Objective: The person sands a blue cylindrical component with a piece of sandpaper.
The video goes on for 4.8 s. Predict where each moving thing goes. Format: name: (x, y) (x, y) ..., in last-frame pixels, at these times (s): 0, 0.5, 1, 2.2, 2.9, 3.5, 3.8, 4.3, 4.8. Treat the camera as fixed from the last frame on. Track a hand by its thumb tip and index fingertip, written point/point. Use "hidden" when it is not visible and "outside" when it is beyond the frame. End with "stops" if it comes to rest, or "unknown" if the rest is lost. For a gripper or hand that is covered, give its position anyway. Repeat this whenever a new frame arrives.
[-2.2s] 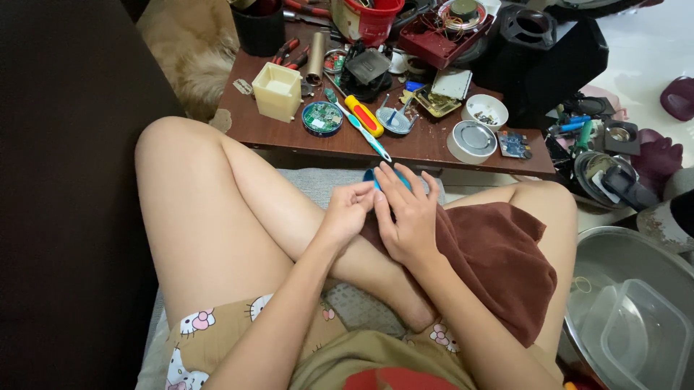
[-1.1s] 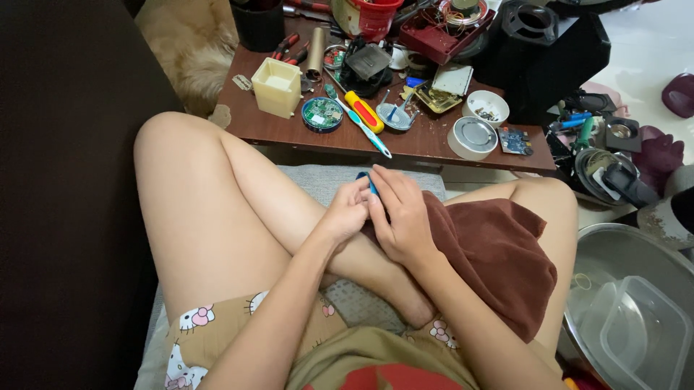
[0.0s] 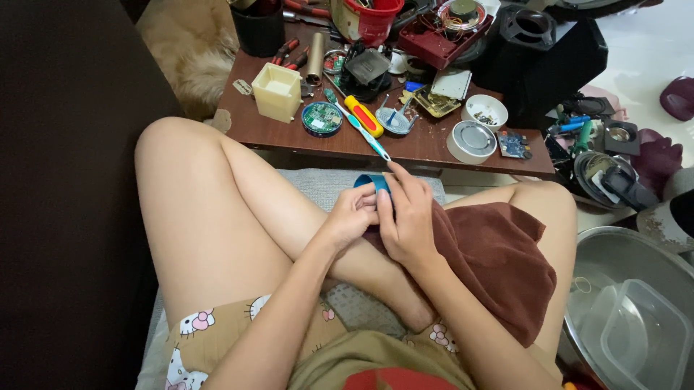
blue metal cylinder: (375, 185) (375, 187) (372, 185) (383, 194) (381, 211) (409, 177) (375, 181) (359, 180) (376, 188)
left hand: (387, 213)/(395, 189) (385, 209)/(391, 184) (380, 197)/(390, 180) (387, 223)/(392, 215) (370, 212)/(370, 220) (370, 175)/(368, 170) (374, 170)/(382, 169) (353, 158)/(368, 163) (369, 168)/(374, 176)
right hand: (382, 195)/(386, 175) (384, 193)/(388, 174) (377, 195)/(382, 170) (382, 194)/(389, 171) (376, 197)/(381, 184) (408, 171)/(414, 157) (366, 194)/(393, 156) (392, 184)/(393, 178) (387, 186)/(386, 166)

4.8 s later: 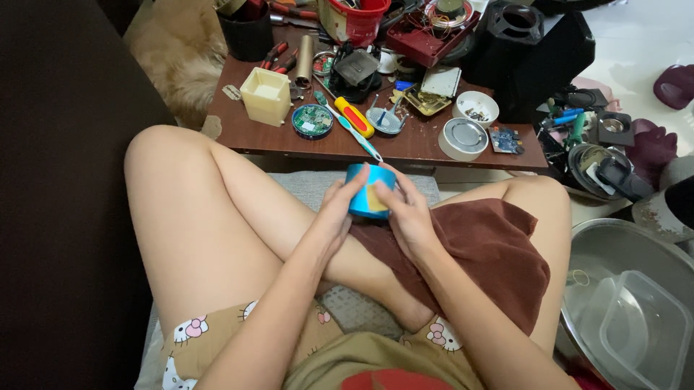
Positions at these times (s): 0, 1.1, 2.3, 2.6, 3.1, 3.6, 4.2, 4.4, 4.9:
small tan piece of sandpaper: (375, 198) (377, 196) (387, 197) (392, 189) (391, 189) (397, 184) (391, 195) (387, 202) (391, 191)
left hand: (362, 169)/(368, 177) (347, 160)/(368, 165) (356, 174)/(372, 176) (367, 180)/(375, 179) (371, 181)/(376, 175) (373, 181)/(379, 177) (360, 178)/(372, 177) (351, 173)/(365, 174) (373, 186)/(377, 177)
right hand: (380, 187)/(379, 167) (382, 183)/(378, 168) (393, 181)/(378, 171) (401, 175)/(383, 177) (400, 175)/(384, 178) (403, 169)/(383, 173) (398, 179)/(383, 173) (392, 184)/(375, 173) (399, 176)/(380, 177)

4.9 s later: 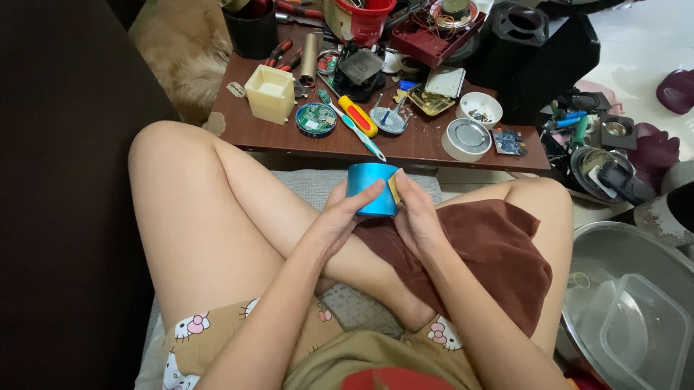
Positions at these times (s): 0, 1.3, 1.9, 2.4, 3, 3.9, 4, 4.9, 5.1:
blue metal cylinder: (372, 190) (383, 197) (381, 183) (388, 188) (383, 183) (387, 190) stops
small tan piece of sandpaper: (395, 188) (410, 181) (395, 193) (415, 181) (401, 185) (398, 189) (392, 195) (399, 185) (395, 193)
left hand: (377, 184)/(381, 175) (386, 188)/(392, 190) (381, 177)/(362, 175) (393, 199)/(368, 173) (383, 178)/(369, 175) (399, 220)/(380, 166) (398, 222)/(380, 168) (400, 219)/(382, 165) (398, 216)/(379, 163)
right hand: (402, 174)/(384, 174) (420, 169)/(405, 176) (404, 181)/(398, 173) (427, 170)/(411, 173) (415, 173)/(407, 180) (405, 175)/(398, 179) (397, 181)/(396, 180) (407, 174)/(397, 178) (401, 178)/(396, 176)

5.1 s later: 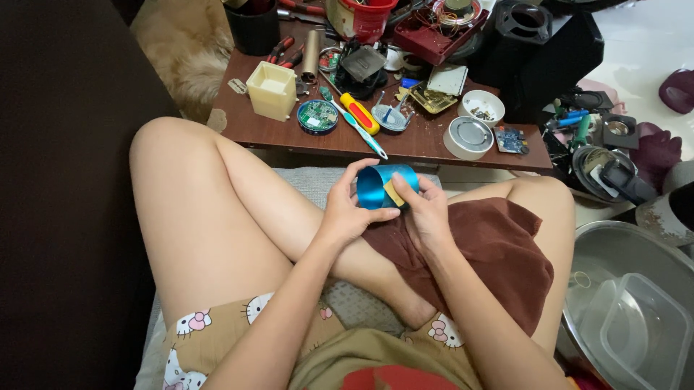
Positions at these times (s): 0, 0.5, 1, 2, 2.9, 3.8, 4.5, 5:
blue metal cylinder: (386, 187) (387, 186) (385, 186) (383, 201) (382, 192) (384, 198) (384, 200) (381, 192)
left hand: (398, 216)/(379, 163) (396, 214)/(377, 161) (390, 191)/(366, 164) (397, 208)/(379, 175) (391, 200)/(369, 180) (379, 223)/(376, 180) (369, 216)/(379, 179) (380, 184)/(354, 184)
right hand: (401, 178)/(396, 176) (412, 170)/(398, 176) (415, 171)/(397, 175) (411, 172)/(398, 188) (405, 176)/(397, 182) (391, 181)/(387, 186) (398, 185)/(387, 183) (415, 171)/(397, 176)

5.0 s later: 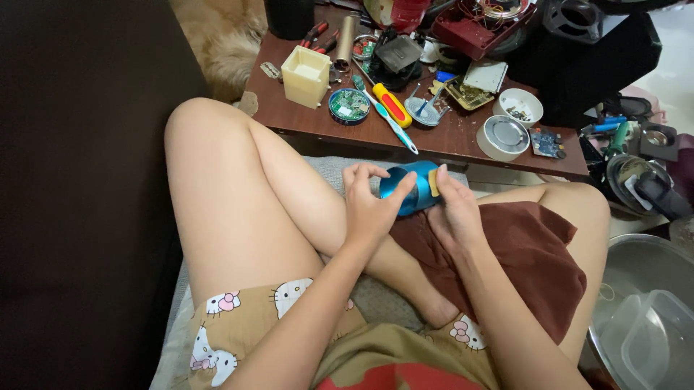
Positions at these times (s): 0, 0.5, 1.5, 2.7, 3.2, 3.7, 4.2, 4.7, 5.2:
blue metal cylinder: (410, 187) (424, 189) (417, 185) (420, 178) (413, 178) (413, 179) (418, 183) (414, 193) (415, 187)
small tan piece of sandpaper: (434, 182) (454, 172) (436, 171) (430, 183) (421, 187) (429, 179) (442, 167) (424, 171) (431, 164)
left hand: (411, 179)/(382, 177) (419, 183)/(394, 182) (420, 212)/(406, 200) (429, 198)/(412, 188) (402, 183)/(403, 179) (401, 184)/(401, 180) (408, 188)/(408, 187) (419, 194)/(405, 191) (417, 216)/(399, 199)
right hand: (446, 168)/(427, 173) (470, 163)/(443, 163) (441, 173)/(432, 172) (434, 180)/(432, 174) (424, 184)/(421, 177) (433, 179)/(429, 176) (445, 171)/(430, 176) (427, 177)/(419, 185) (433, 169)/(421, 175)

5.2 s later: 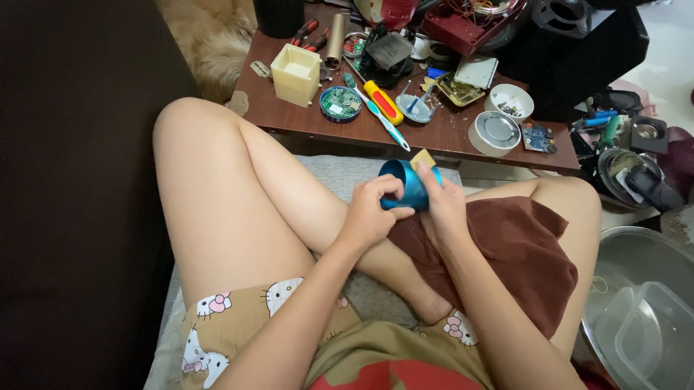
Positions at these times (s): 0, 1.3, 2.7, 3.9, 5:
blue metal cylinder: (408, 184) (409, 182) (413, 184) (402, 183) (391, 165)
small tan piece of sandpaper: (423, 161) (417, 169) (428, 164) (430, 166) (411, 145)
left hand: (410, 213)/(391, 197) (407, 195)/(400, 194) (409, 202)/(399, 194) (211, 161)/(242, 154) (323, 148)/(316, 138)
right hand: (425, 166)/(413, 172) (419, 175)/(414, 175) (431, 169)/(419, 172) (429, 169)/(418, 179) (409, 148)/(399, 150)

